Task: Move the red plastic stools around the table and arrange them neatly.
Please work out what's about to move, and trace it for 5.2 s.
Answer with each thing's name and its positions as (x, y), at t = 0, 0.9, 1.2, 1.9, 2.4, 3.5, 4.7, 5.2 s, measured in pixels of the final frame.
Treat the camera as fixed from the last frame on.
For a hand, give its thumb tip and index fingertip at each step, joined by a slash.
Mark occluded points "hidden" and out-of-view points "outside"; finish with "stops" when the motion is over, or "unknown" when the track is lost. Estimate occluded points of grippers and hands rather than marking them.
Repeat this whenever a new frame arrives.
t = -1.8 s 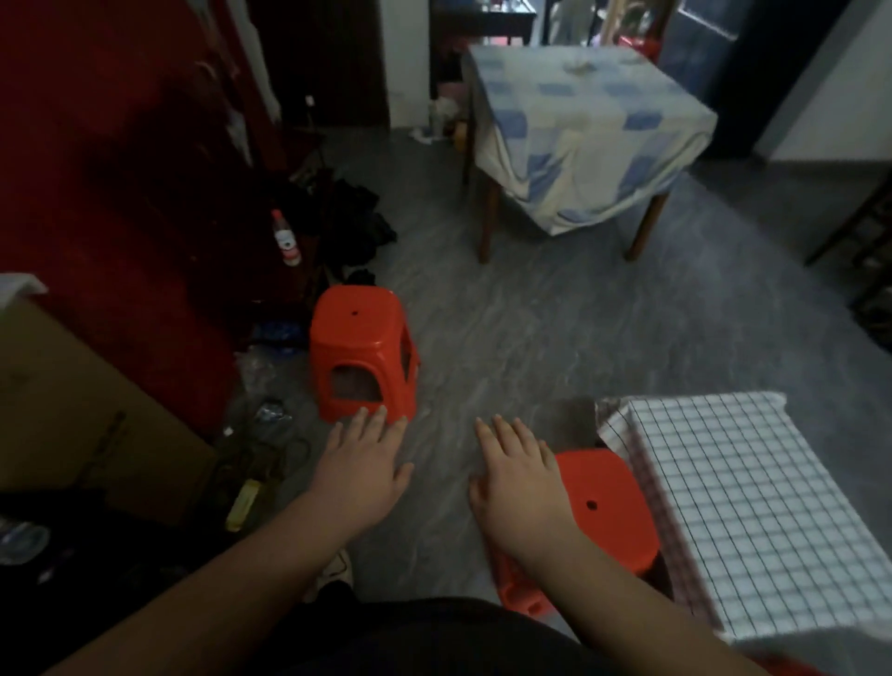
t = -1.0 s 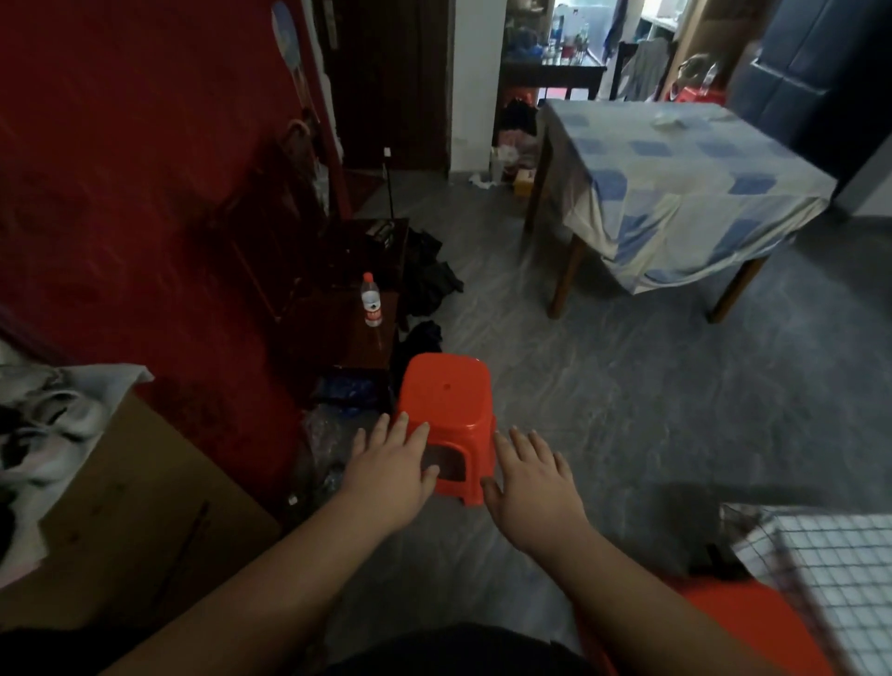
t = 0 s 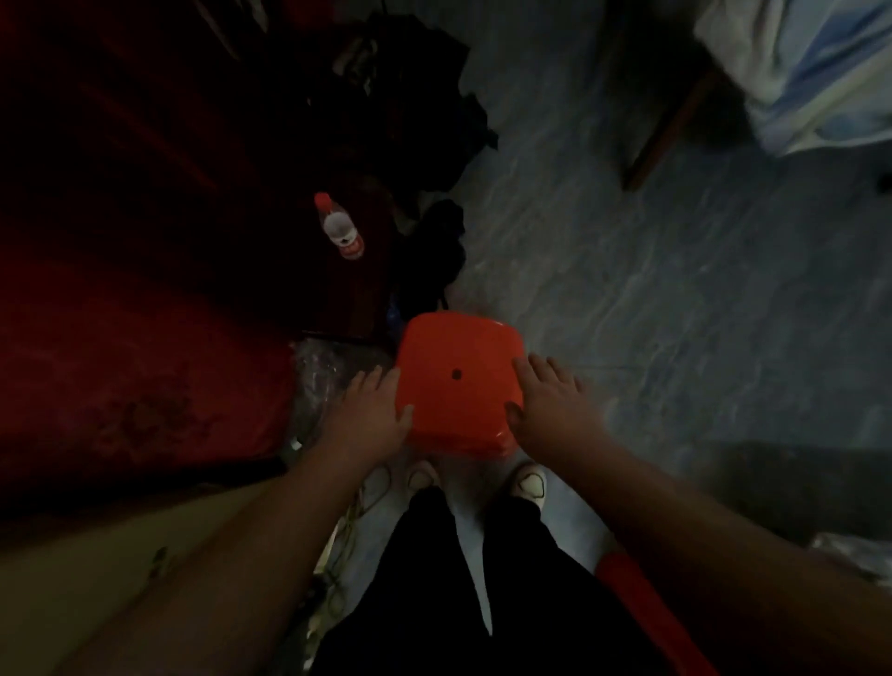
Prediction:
plain red plastic stool: (459, 381) (462, 387) (483, 386) (743, 333) (828, 272) outside (812, 436) (812, 436)
left hand: (412, 404)/(392, 364) (418, 370)/(404, 361) (440, 367)/(424, 356) (762, 289)/(729, 254) outside/(886, 109) outside outside outside
right hand: (505, 400)/(519, 351) (488, 397)/(516, 383) (516, 396)/(543, 385) outside outside outside outside outside

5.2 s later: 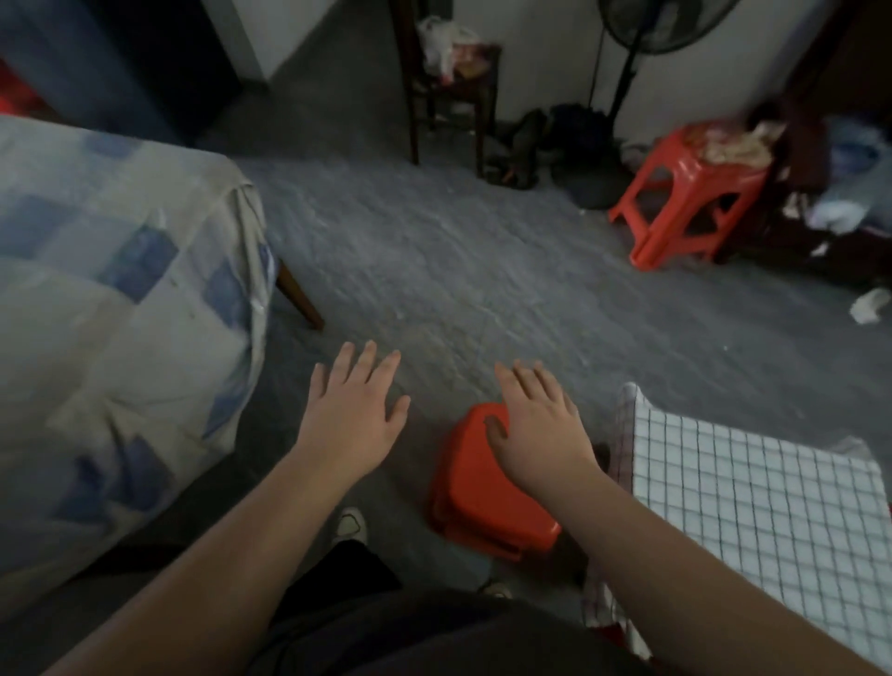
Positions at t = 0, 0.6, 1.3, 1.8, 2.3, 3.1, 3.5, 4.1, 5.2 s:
red stool with floral seat: (697, 188) (697, 188) (697, 188) (697, 188) (697, 188) (697, 188) (697, 188) (698, 190) (716, 270)
left hand: (407, 389)/(392, 340) (258, 236)/(253, 202) (378, 117)/(379, 92) (515, 61)/(518, 40) (621, 8)/outside (744, 45)/(749, 40) (715, 111)/(718, 106) (704, 137)/(694, 136) (748, 209)/(749, 208)
right hand: (491, 410)/(504, 356) (315, 243)/(341, 205) (428, 135)/(455, 109) (548, 74)/(575, 52) (639, 28)/(671, 10) (774, 61)/(795, 59) (742, 137)/(758, 142) (724, 164)/(734, 178) (743, 246)/(748, 270)

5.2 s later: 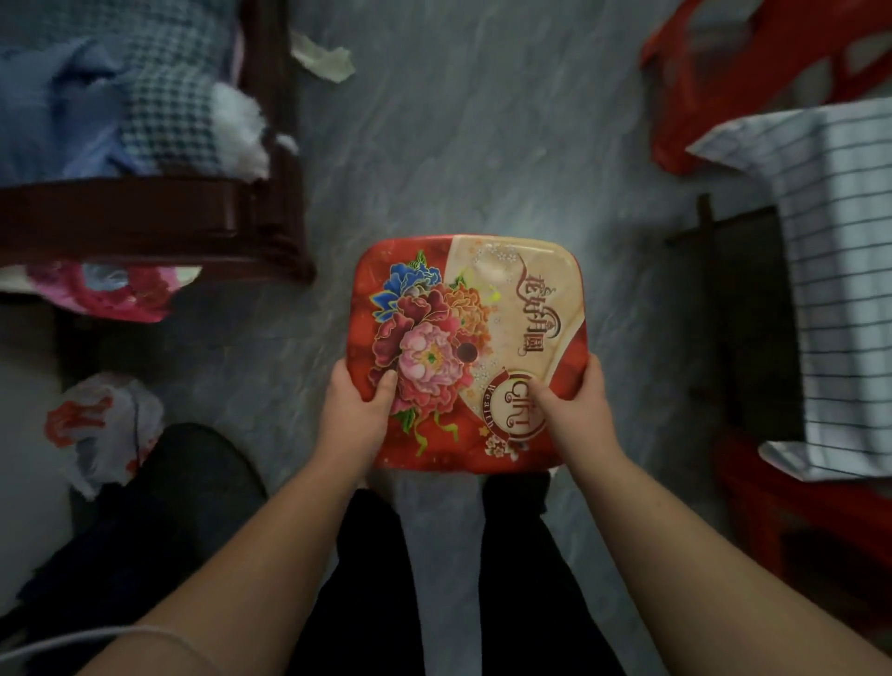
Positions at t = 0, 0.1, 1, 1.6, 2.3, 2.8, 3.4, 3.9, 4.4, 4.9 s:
red stool with floral seat: (468, 354) (512, 342) (683, 318) (664, 320) (645, 319) (588, 331) (569, 331) (559, 328) (564, 326) (601, 319)
left hand: (391, 372)/(369, 361) (450, 348)/(429, 335) (714, 234)/(697, 210) (688, 249)/(680, 227) (654, 245)/(646, 219) (591, 260)/(589, 238) (566, 261)/(565, 238) (554, 260)/(551, 235) (559, 261)/(554, 235) (643, 176)/(665, 171)
right hand: (528, 380)/(568, 350) (588, 373)/(630, 348) (747, 357)/(767, 398) (703, 362)/(714, 394) (673, 369)/(692, 401) (601, 382)/(618, 413) (575, 381)/(594, 412) (562, 378)/(581, 412) (566, 373)/(591, 418) (645, 370)/(683, 386)

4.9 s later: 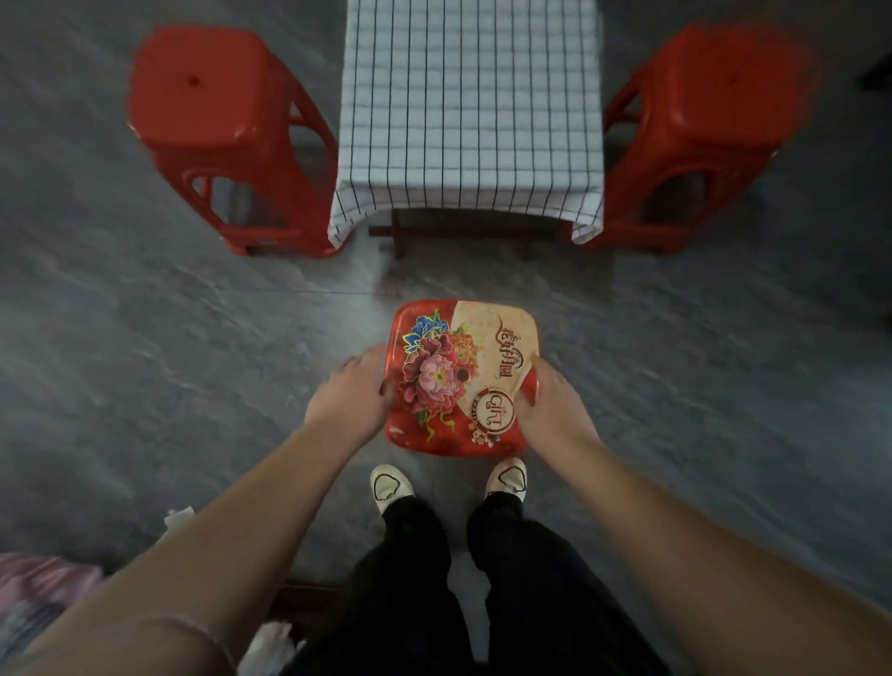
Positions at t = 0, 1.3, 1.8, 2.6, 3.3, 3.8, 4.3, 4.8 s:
plain red plastic stool: (708, 125) (708, 125) (708, 125) (708, 125) (708, 125) (708, 125) (678, 128) (713, 138)
left hand: (391, 376)/(386, 351) outside outside outside outside (785, 91)/(741, 117) (736, 116)/(704, 148) (773, 123)/(740, 152)
right hand: (516, 390)/(528, 357) outside outside outside outside (791, 27)/(750, 15) (735, 71)/(702, 35) (770, 80)/(734, 44)

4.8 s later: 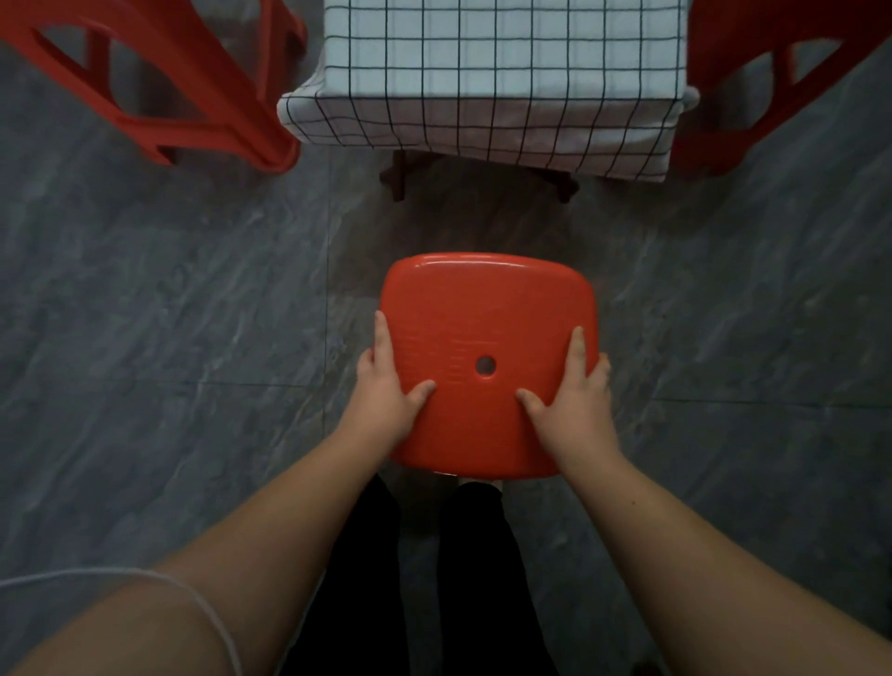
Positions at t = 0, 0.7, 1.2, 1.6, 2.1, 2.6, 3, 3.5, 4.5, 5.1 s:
plain red plastic stool: (486, 365) (481, 386) (481, 383) (488, 388) stops
left hand: (432, 379)/(373, 311) (428, 404)/(369, 336) (409, 403)/(370, 341) (362, 658)/(299, 496) unknown
right hand: (520, 389)/(584, 326) (514, 413)/(578, 353) (531, 421)/(570, 362) (595, 670)/(633, 493) unknown

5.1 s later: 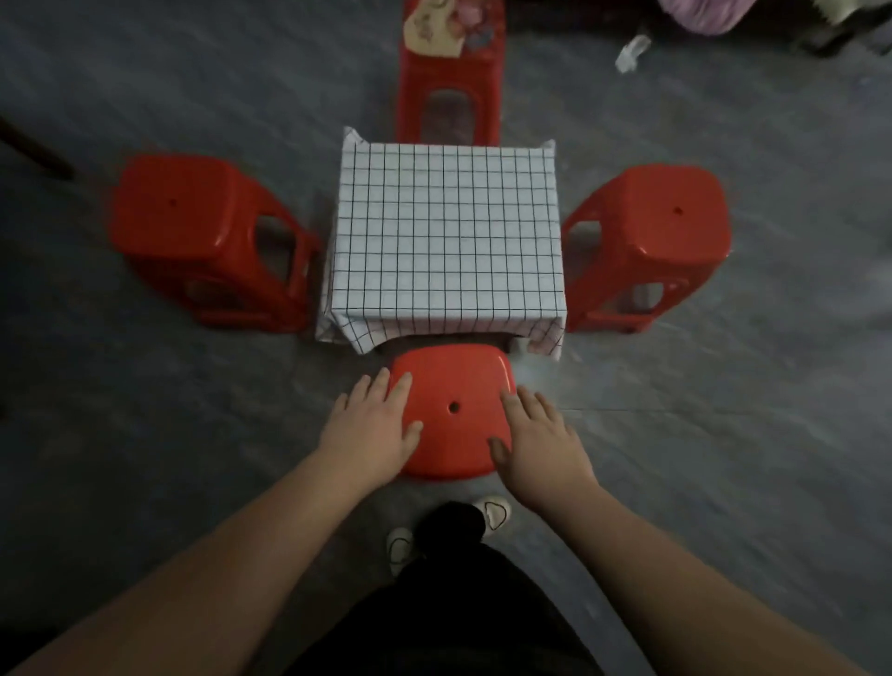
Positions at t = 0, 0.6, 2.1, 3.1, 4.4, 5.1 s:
plain red plastic stool: (453, 410) (455, 407) (444, 511) (425, 484) stops
left hand: (421, 416)/(405, 364) (433, 435)/(408, 387) (411, 556)/(394, 500) outside outside (811, 130)/(766, 96)
right hand: (491, 433)/(506, 381) (478, 429)/(497, 378) (465, 558)/(491, 507) outside outside (891, 106)/(869, 69)

